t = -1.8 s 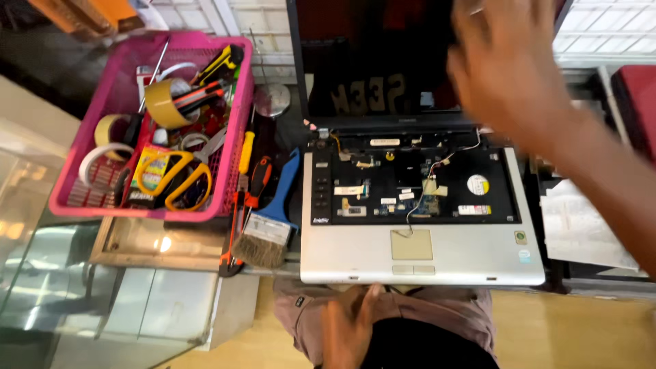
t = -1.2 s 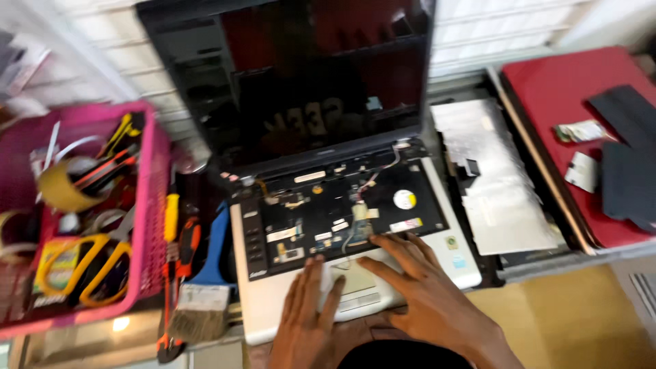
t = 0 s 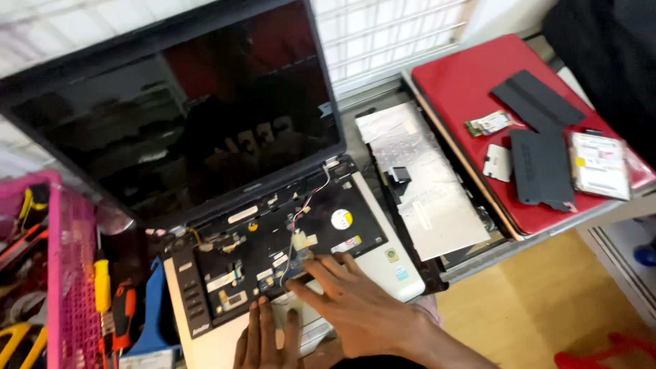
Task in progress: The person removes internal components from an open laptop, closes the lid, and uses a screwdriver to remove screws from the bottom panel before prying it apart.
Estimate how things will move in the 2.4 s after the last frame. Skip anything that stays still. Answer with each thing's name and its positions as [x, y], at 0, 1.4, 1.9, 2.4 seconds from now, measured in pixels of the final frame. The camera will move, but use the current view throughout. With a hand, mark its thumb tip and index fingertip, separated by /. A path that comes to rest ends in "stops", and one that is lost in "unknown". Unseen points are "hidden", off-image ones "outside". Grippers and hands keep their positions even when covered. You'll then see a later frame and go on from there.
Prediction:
left hand: [302, 325]/[294, 310] [286, 362]/[290, 314] [293, 331]/[287, 315] [301, 363]/[293, 311]
right hand: [322, 343]/[287, 287] [319, 361]/[290, 287] [352, 313]/[296, 291] [340, 344]/[299, 295]

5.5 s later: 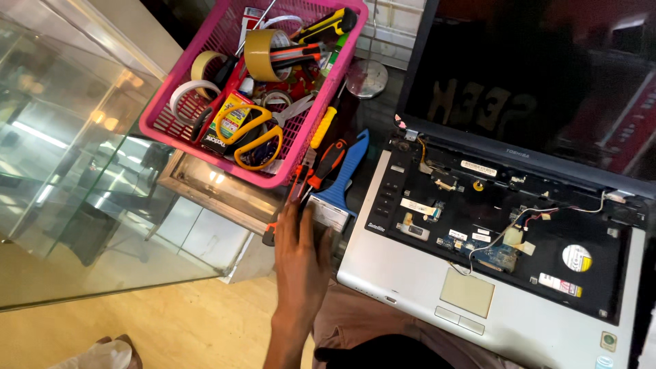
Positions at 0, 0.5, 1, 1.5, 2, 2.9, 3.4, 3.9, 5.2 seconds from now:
blue-handled paintbrush: [334, 193] [334, 193] [334, 195] [324, 187] [316, 183] [313, 180] [340, 195] [336, 202] [336, 202]
thin metal pry tool: hidden hidden hidden [336, 199] hidden hidden [483, 348] outside outside
left hand: [328, 228]/[310, 203] [281, 217]/[288, 208] [332, 242]/[330, 198] [306, 217]/[308, 179] [291, 218]/[288, 182] [284, 219]/[283, 188] [329, 235]/[344, 209] [409, 255]/[417, 238] [563, 364]/[576, 321]

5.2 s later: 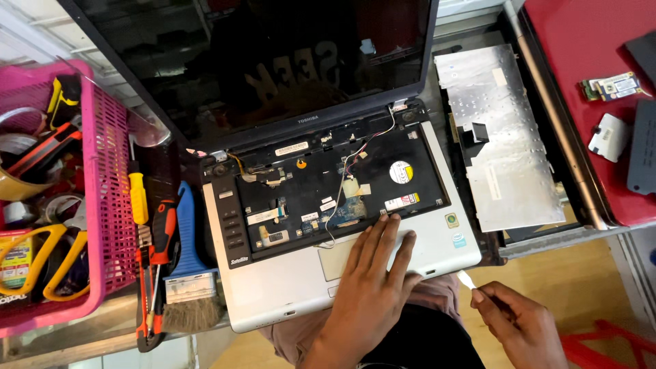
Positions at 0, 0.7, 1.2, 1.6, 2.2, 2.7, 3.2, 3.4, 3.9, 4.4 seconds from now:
thin metal pry tool: [473, 288] [478, 284] [484, 283] [480, 286] [484, 286] [486, 287] [488, 281] [486, 284] [348, 282] [288, 275]
left hand: [424, 273]/[413, 234] [446, 270]/[474, 238] [451, 237]/[472, 245] [451, 239]/[476, 242] [451, 240]/[474, 242] [448, 230]/[473, 232] [451, 232]/[474, 238] [442, 225]/[471, 229] [251, 346]/[250, 342] [292, 321]/[300, 325]
right hand: [475, 296]/[475, 311] [479, 292]/[471, 305] [484, 292]/[476, 306] [480, 293]/[470, 308] [483, 294]/[475, 308] [485, 292]/[475, 308] [489, 286]/[486, 310] [487, 287]/[484, 310] [354, 310]/[350, 272] [311, 321]/[285, 259]

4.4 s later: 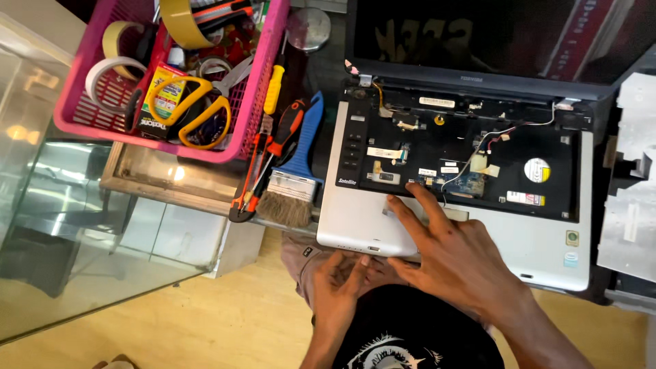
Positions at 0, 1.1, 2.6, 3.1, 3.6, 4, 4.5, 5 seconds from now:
thin metal pry tool: [395, 211] [477, 300] [562, 307] [556, 307] [565, 309] [586, 305] [603, 286] [609, 250]
left hand: [366, 256]/[370, 264] [389, 278]/[370, 244] [353, 283]/[352, 266] [527, 316]/[599, 250] [529, 293]/[615, 249] [514, 310]/[616, 275] [542, 288]/[620, 279] [574, 290]/[618, 288]
right hand: [390, 264]/[392, 198] [477, 313]/[469, 326] [559, 312]/[541, 318] [555, 312]/[542, 312] [563, 312]/[547, 317] [584, 312]/[568, 323] [596, 294]/[581, 306] [613, 251]/[604, 277]

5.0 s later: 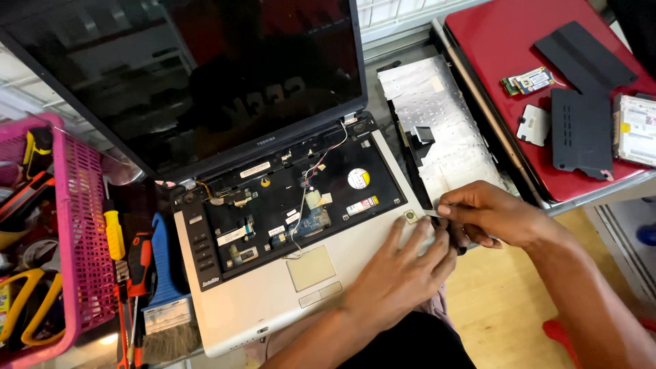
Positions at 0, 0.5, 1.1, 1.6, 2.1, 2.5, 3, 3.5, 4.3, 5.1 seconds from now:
thin metal pry tool: [436, 213] [429, 212] [428, 201] [420, 193] [410, 176] [410, 174] [415, 175] [405, 169] [398, 151] [396, 147]
left hand: [425, 263]/[447, 245] [446, 255]/[450, 246] [444, 254]/[444, 255] [444, 253]/[444, 255] [442, 252]/[443, 260] [439, 255]/[442, 261] [437, 259]/[443, 268] [436, 270]/[445, 271] [435, 270]/[447, 270] [439, 281]/[449, 278]
right hand: [437, 213]/[445, 236] [431, 213]/[438, 227] [434, 202]/[455, 219] [419, 194]/[437, 205] [412, 177]/[421, 192] [413, 175]/[420, 186] [413, 176]/[423, 192] [407, 170]/[416, 185] [398, 151]/[408, 166] [398, 146]/[406, 162]

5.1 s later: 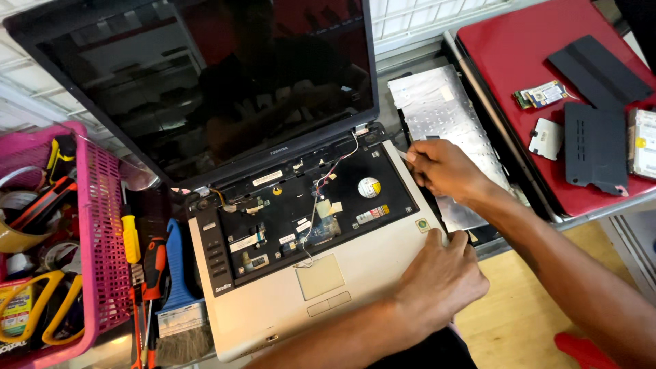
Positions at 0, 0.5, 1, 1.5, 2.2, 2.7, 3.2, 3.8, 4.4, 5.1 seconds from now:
silver and black Toshiba laptop: [284, 166] [284, 166] [284, 166] [284, 166] [284, 166] [284, 166] [284, 166] [284, 166] [284, 162] [308, 230]
thin metal pry tool: [405, 156] [402, 155] [402, 155] [403, 158] [402, 160] [399, 164] [426, 168] [432, 236] [420, 227] hidden
left hand: [447, 291]/[458, 288] [453, 298]/[455, 284] [450, 302]/[458, 285] [450, 273]/[457, 273] [465, 260]/[456, 264] [461, 269]/[453, 274] [467, 251]/[463, 254] [409, 243]/[418, 222] outside [257, 258]/[269, 223]
right hand: [407, 155]/[414, 171] [407, 155]/[415, 165] [413, 157]/[413, 164] [403, 159]/[411, 173] [405, 166]/[410, 173] [404, 173]/[402, 168] [440, 185]/[449, 195] [438, 239]/[459, 244] [409, 261]/[432, 242] [435, 241]/[445, 237]

